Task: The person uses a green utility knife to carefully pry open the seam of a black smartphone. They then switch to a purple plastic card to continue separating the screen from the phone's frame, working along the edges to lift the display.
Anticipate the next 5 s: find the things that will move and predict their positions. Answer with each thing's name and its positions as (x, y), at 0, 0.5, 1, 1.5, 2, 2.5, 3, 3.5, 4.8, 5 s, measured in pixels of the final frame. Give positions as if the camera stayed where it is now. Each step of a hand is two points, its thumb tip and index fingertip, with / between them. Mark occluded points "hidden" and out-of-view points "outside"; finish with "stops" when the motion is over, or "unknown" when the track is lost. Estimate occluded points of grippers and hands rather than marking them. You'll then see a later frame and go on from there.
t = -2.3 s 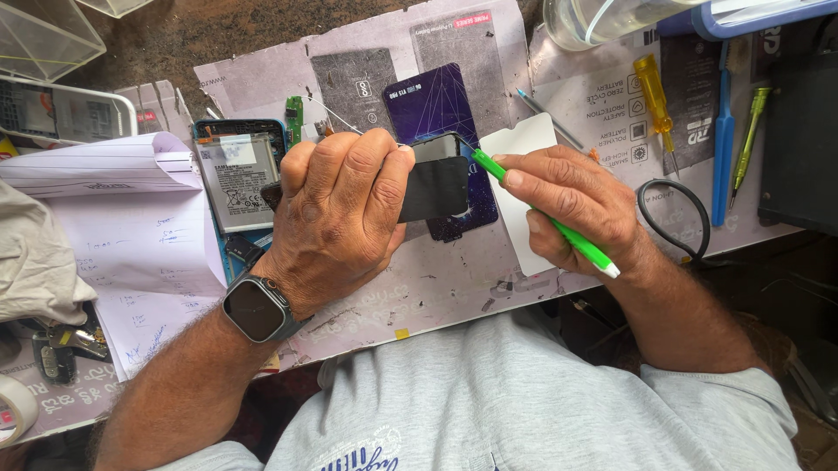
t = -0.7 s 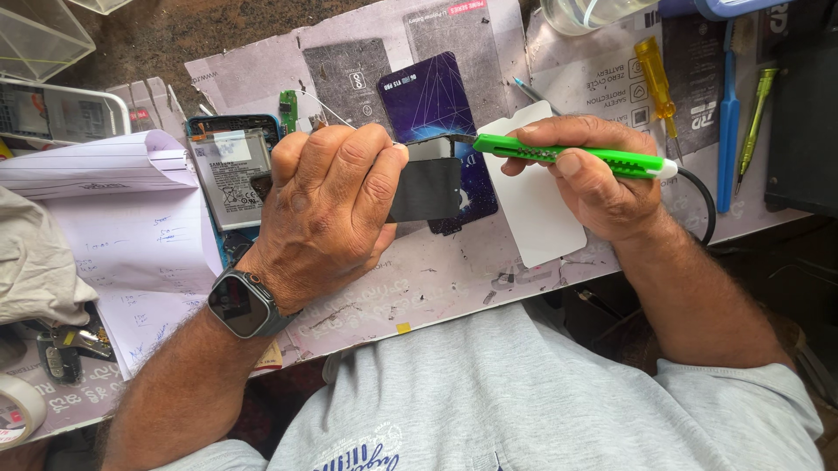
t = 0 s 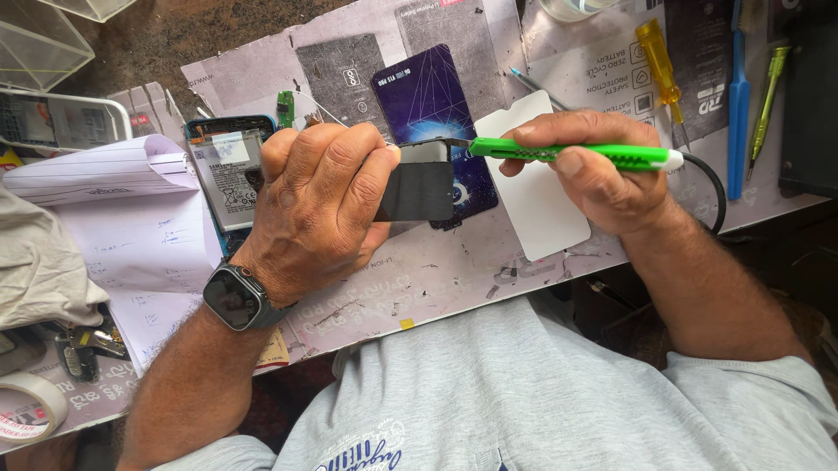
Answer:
green utility knife: (571, 154) (576, 136) (570, 182) (573, 177) (580, 154) (582, 138) (578, 134) (606, 148) (566, 201) (564, 202)
black smartphone screen assembly: (392, 187) (393, 188) (395, 183) (396, 189) (397, 189) (397, 190) (399, 191) (405, 197) (397, 191) (397, 192)
small green circuit board with white cable: (285, 109) (285, 109) (285, 109) (285, 109) (285, 109) (285, 109) (285, 109) (302, 119) (298, 109) (298, 109)
left hand: (383, 216)/(395, 151) (386, 213)/(397, 153) (387, 199)/(398, 148) (395, 206)/(401, 153) (386, 223)/(400, 156) (389, 215)/(403, 154) (390, 212)/(403, 154) (392, 213)/(411, 163) (392, 226)/(402, 153) (390, 228)/(402, 153)
right hand: (564, 162)/(530, 143) (585, 136)/(539, 126) (555, 178)/(522, 152) (554, 182)/(525, 159) (574, 162)/(538, 144) (586, 139)/(539, 132) (584, 130)/(540, 134) (602, 150)/(563, 140) (541, 202)/(519, 169) (541, 199)/(518, 171)

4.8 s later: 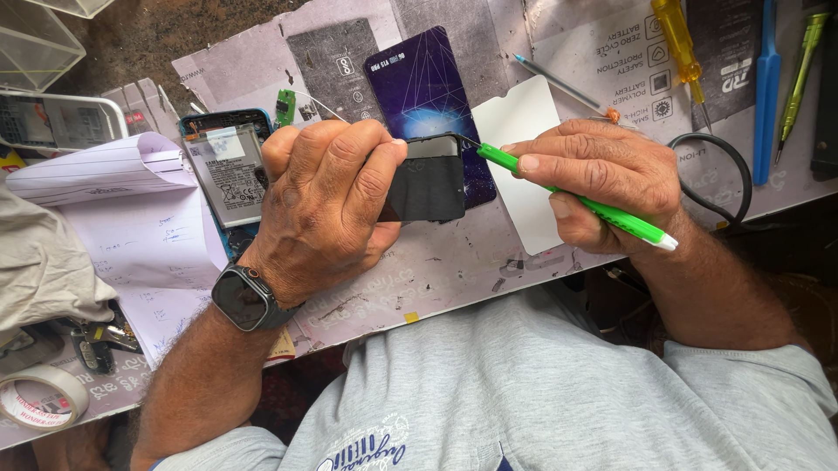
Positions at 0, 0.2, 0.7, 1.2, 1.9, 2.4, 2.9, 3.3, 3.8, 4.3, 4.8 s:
green utility knife: (574, 195) (571, 195) (581, 195) (576, 202) (580, 181) (581, 171) (581, 167) (566, 191) (546, 190) (545, 198) (548, 201)
left hand: (394, 219)/(401, 146) (393, 222)/(402, 146) (385, 210)/(408, 157) (379, 206)/(410, 159) (384, 206)/(408, 163) (381, 207)/(414, 163) (384, 210)/(417, 161) (390, 222)/(416, 145) (400, 224)/(416, 140) (409, 219)/(424, 139) (407, 220)/(424, 140)
right hand: (547, 196)/(523, 162) (547, 192)/(522, 163) (534, 194)/(520, 169) (540, 196)/(522, 179) (567, 184)/(539, 167) (571, 170)/(538, 160) (571, 167)/(540, 159) (540, 178)/(523, 163) (512, 174)/(507, 159) (511, 176)/(512, 160) (512, 181)/(519, 163)

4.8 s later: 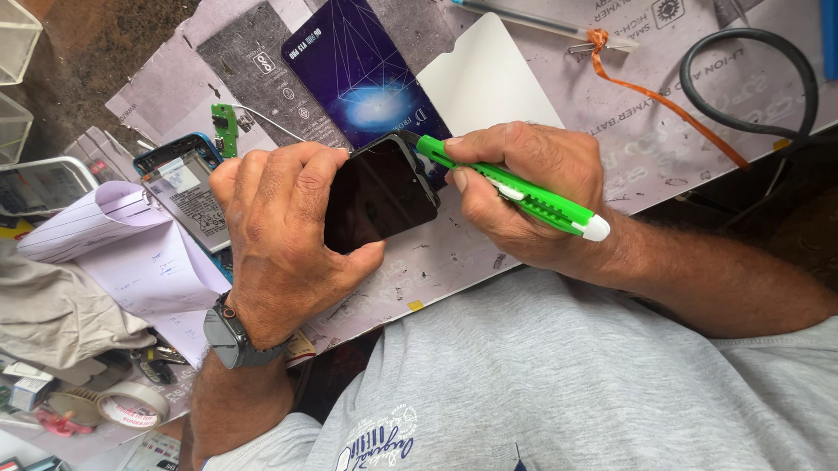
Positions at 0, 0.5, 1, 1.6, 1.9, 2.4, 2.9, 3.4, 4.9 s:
green utility knife: (509, 186) (512, 140) (521, 85) (519, 70) (530, 88) (535, 105) (527, 82) (530, 120) (520, 173)
right hand: (461, 171)/(459, 151) (453, 152)/(449, 138) (466, 102)/(450, 105) (474, 88)/(460, 95) (475, 112)/(463, 109) (477, 123)/(469, 120) (486, 97)/(469, 105) (473, 137)/(468, 127) (479, 158)/(470, 153)

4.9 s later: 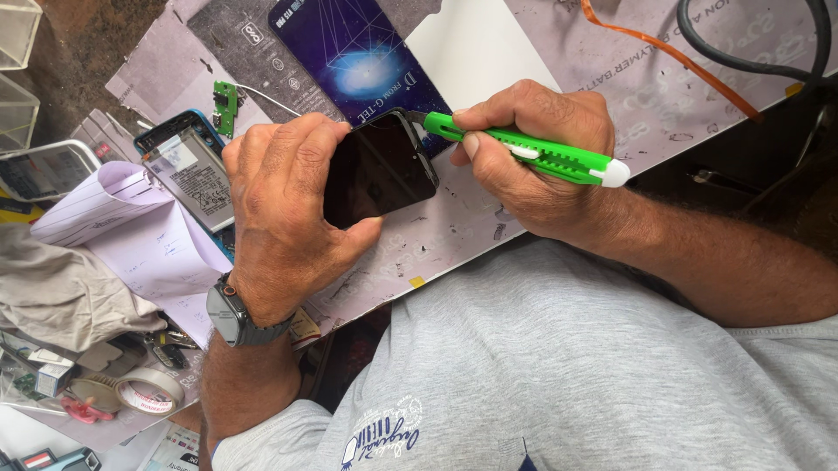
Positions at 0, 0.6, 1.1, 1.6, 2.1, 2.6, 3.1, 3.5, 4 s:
green utility knife: (520, 148) (510, 160) (516, 62) (496, 58) (505, 82) (492, 114) (516, 86) (517, 100) (519, 103)
left hand: (374, 216)/(345, 128) (373, 217)/(348, 130) (374, 221)/(350, 124) (369, 222)/(365, 114) (367, 220)/(367, 120) stops
right hand: (477, 134)/(467, 129) (457, 146)/(455, 136) (466, 84)/(453, 88) (455, 71)/(442, 81) (458, 102)/(448, 101) (420, 128)/(407, 112) (445, 109)/(434, 112) (451, 120)/(445, 120) (445, 113)/(436, 115)

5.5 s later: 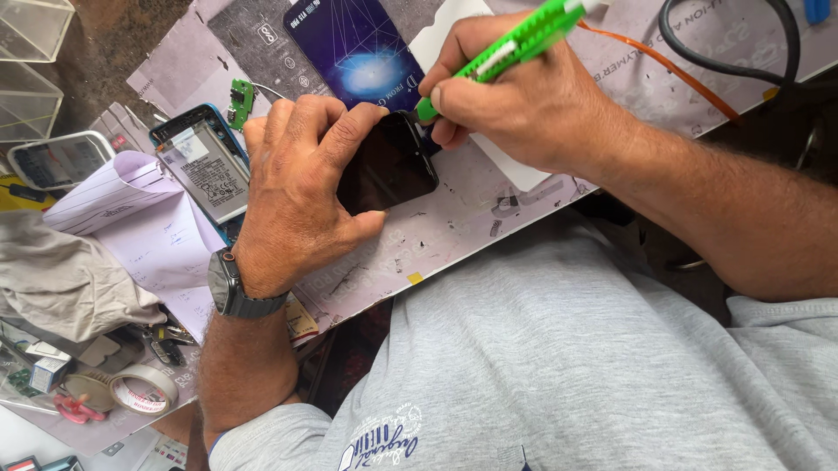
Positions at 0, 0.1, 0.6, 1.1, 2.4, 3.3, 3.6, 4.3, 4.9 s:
green utility knife: (499, 56) (493, 48) (463, 43) (515, 62) (545, 83) (545, 118) (543, 112) (544, 119) (537, 111)
black smartphone screen assembly: (356, 171) (355, 171) (356, 174) (360, 174) (381, 181) (378, 185) (377, 183) (374, 176) (368, 178)
left hand: (375, 210)/(380, 113) (373, 212)/(379, 112) (375, 205)/(381, 114) (376, 207)/(387, 117) (378, 206)/(405, 136) (377, 212)/(405, 135) (376, 214)/(401, 132) (377, 213)/(384, 126) (374, 216)/(382, 126)
right hand: (449, 89)/(439, 98) (441, 81)/(433, 94) (427, 65)/(433, 73) (444, 113)/(440, 104) (463, 130)/(460, 123) (464, 148)/(457, 137) (457, 135)/(456, 123) (462, 133)/(459, 130) (458, 130)/(459, 131)

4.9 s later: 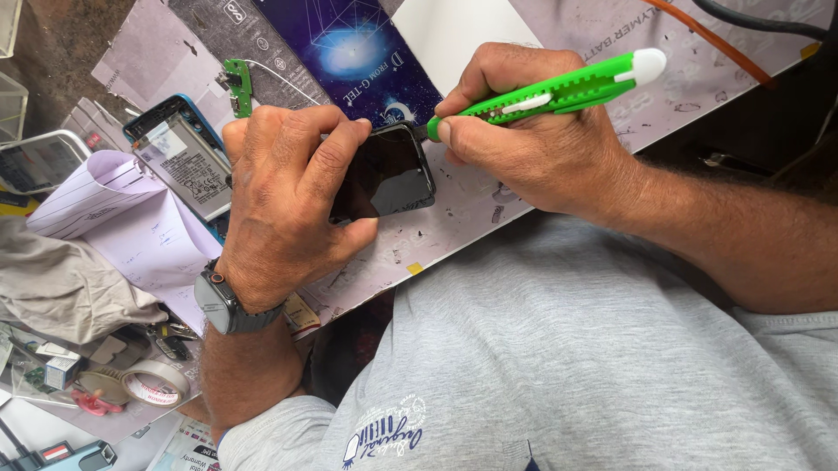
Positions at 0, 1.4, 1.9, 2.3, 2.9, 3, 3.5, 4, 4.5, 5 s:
green utility knife: (541, 99) (534, 81) (524, 151) (544, 84) (559, 90) (561, 96) (552, 144) (554, 85) (549, 130) (560, 88)
black smartphone screen assembly: (354, 181) (352, 185) (350, 186) (359, 180) (374, 175) (375, 174) (378, 174) (371, 174) stops
small green circuit board with white cable: (238, 85) (238, 85) (238, 85) (230, 84) (233, 71) (234, 68) stops
left hand: (365, 217)/(364, 125) (365, 221)/(365, 130) (363, 223)/(362, 131) (365, 217)/(358, 128) (349, 180)/(361, 132) stops
right hand: (450, 126)/(452, 124) (447, 135)/(446, 129) (440, 167)/(439, 152) (447, 129)/(445, 119) (451, 136)/(450, 122) (452, 141)/(448, 124) (442, 158)/(433, 145) (451, 134)/(447, 119) (432, 149)/(429, 138) (448, 136)/(445, 117)

